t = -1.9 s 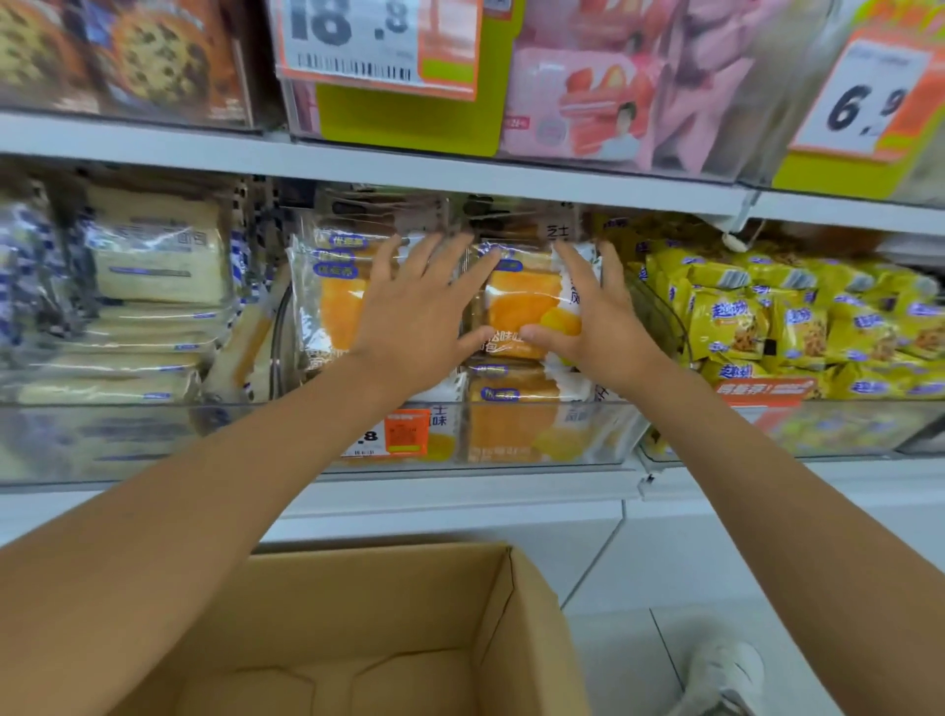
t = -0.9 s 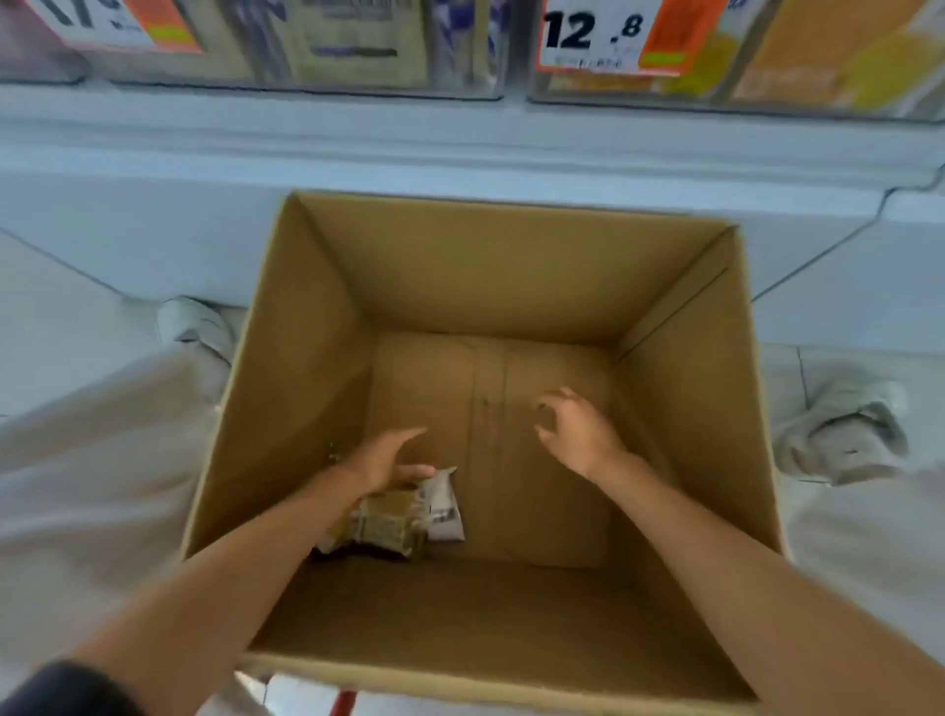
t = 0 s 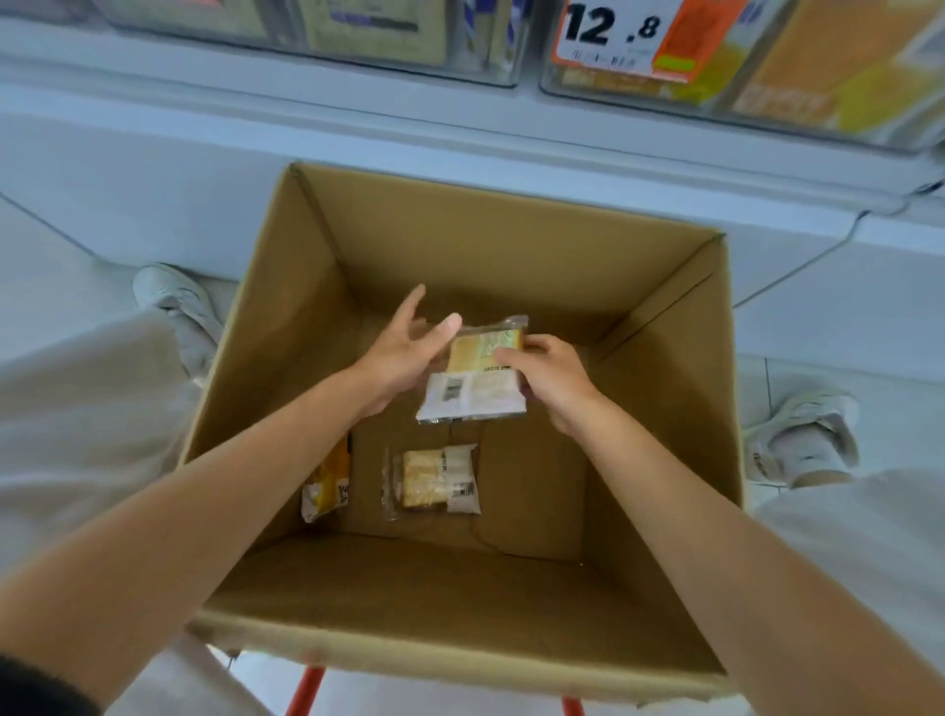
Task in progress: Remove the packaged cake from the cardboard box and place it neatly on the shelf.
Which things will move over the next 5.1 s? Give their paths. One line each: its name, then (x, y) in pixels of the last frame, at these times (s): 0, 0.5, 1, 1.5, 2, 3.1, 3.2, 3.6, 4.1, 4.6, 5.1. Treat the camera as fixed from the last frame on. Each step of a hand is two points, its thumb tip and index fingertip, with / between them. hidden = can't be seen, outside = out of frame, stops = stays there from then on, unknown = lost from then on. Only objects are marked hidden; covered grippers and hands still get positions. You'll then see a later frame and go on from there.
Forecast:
orange and white packaged cake: (475, 372) (484, 356) (480, 376) (545, 378) (545, 382) (633, 259) (759, 168) outside outside outside outside
orange and white packaged cake: (434, 480) (434, 480) (434, 480) (445, 477) (460, 394) hidden hidden hidden hidden hidden hidden
left hand: (461, 317)/(438, 296) (466, 349)/(481, 363) (482, 345)/(472, 310) (421, 505)/(457, 447) (437, 422)/(443, 407) (625, 220)/(571, 216) (737, 136)/(665, 84) outside outside outside outside
right hand: (493, 352)/(508, 345) (512, 357)/(514, 349) (494, 376)/(496, 355) (553, 378)/(564, 369) (554, 383)/(565, 373) (634, 261)/(633, 238) (736, 181)/(748, 149) outside outside outside outside

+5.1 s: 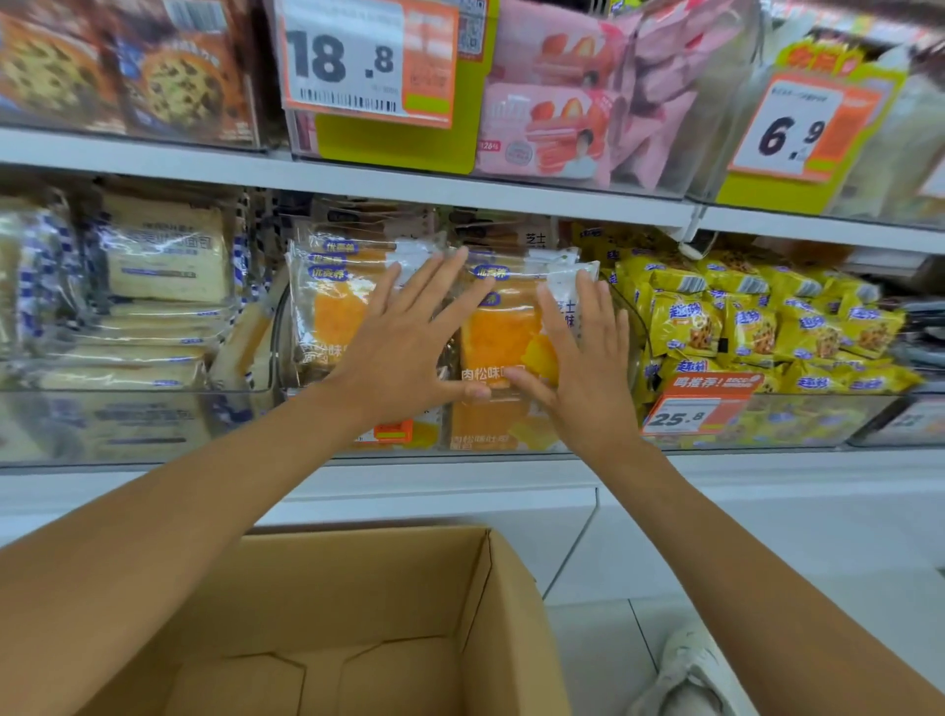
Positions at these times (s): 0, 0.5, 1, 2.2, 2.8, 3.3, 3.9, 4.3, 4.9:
orange and white packaged cake: outside outside outside (295, 680) (301, 574) (292, 529) (361, 327) (368, 314) (376, 318)
left hand: (494, 385)/(487, 272) (481, 384)/(462, 269) (285, 680)/(272, 603) (239, 697)/(264, 671) (227, 670)/(257, 632) (206, 568)/(243, 581) (328, 308)/(214, 213) (388, 359)/(349, 242) (398, 358)/(360, 228)
right hand: (505, 361)/(544, 284) (504, 367)/(547, 294) (353, 649)/(372, 606) outside/(324, 658) (301, 572)/(317, 553) (287, 585)/(300, 550) (406, 302)/(411, 265) (467, 317)/(491, 262) (476, 339)/(510, 272)

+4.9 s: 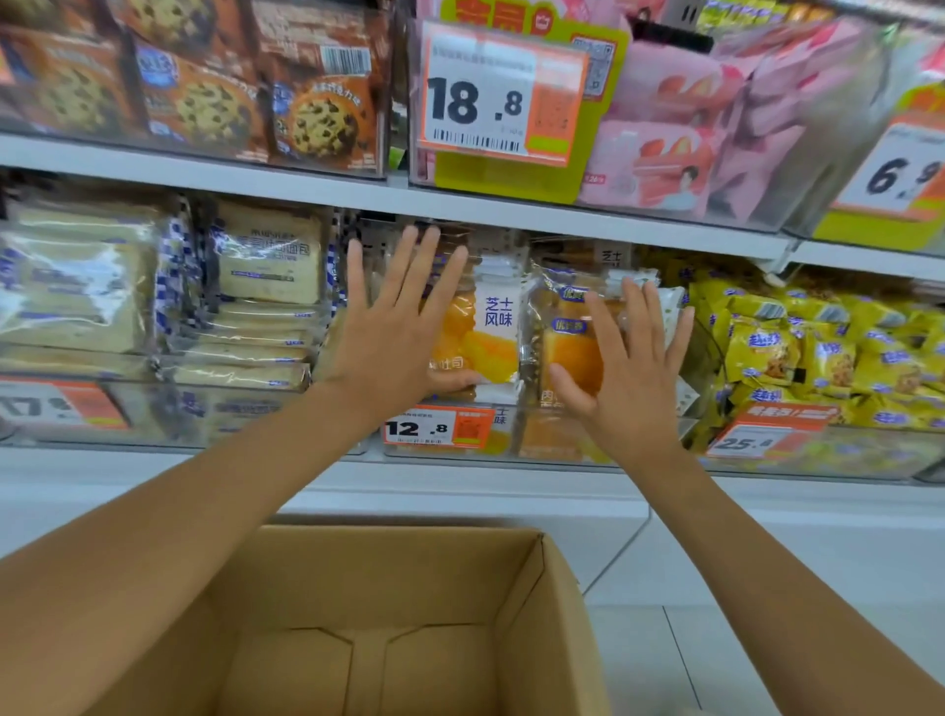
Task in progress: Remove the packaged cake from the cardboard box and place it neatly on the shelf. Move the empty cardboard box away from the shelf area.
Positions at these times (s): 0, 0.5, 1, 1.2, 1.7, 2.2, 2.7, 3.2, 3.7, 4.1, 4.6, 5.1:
brown cardboard box: (376, 632) (376, 632) (376, 632) (376, 632) (376, 632) outside outside outside outside hidden hidden outside
left hand: (482, 372)/(457, 248) (496, 389)/(510, 315) (490, 372)/(498, 301) (481, 402)/(474, 320) outside outside outside outside outside outside outside outside
right hand: (556, 357)/(592, 293) (547, 349)/(577, 289) (538, 352)/(573, 294) (527, 380)/(556, 333) outside outside outside outside unknown

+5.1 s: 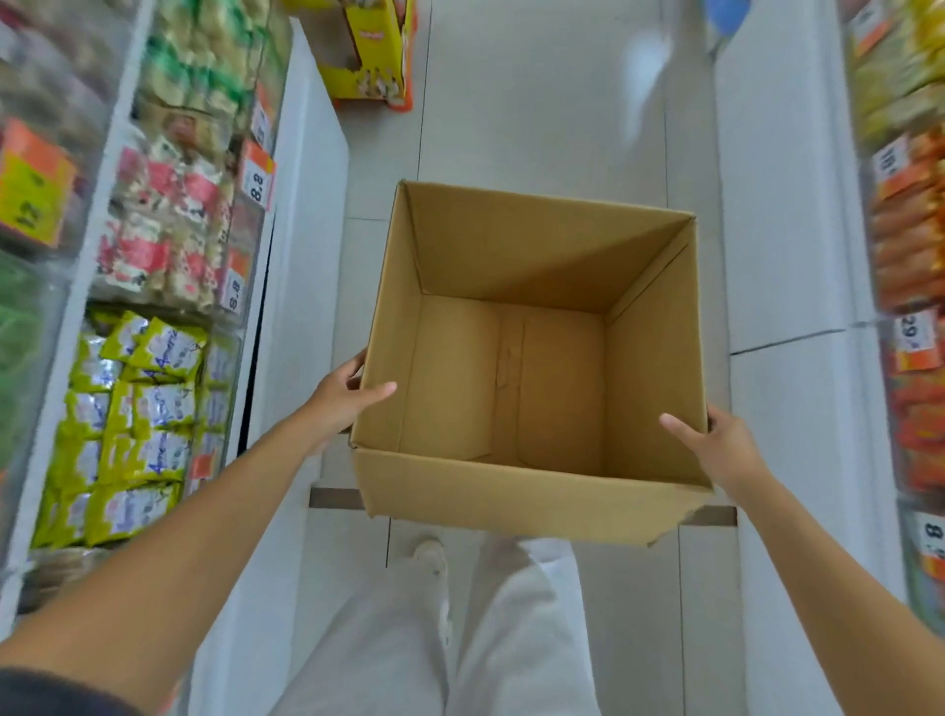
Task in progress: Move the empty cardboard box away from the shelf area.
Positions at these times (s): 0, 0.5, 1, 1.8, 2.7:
brown cardboard box: (532, 366) (549, 164) (563, 19) outside outside
left hand: (401, 379)/(377, 350) (444, 73)/(418, 77) outside outside outside
right hand: (660, 416)/(669, 418) (672, 90)/(682, 105) outside outside outside

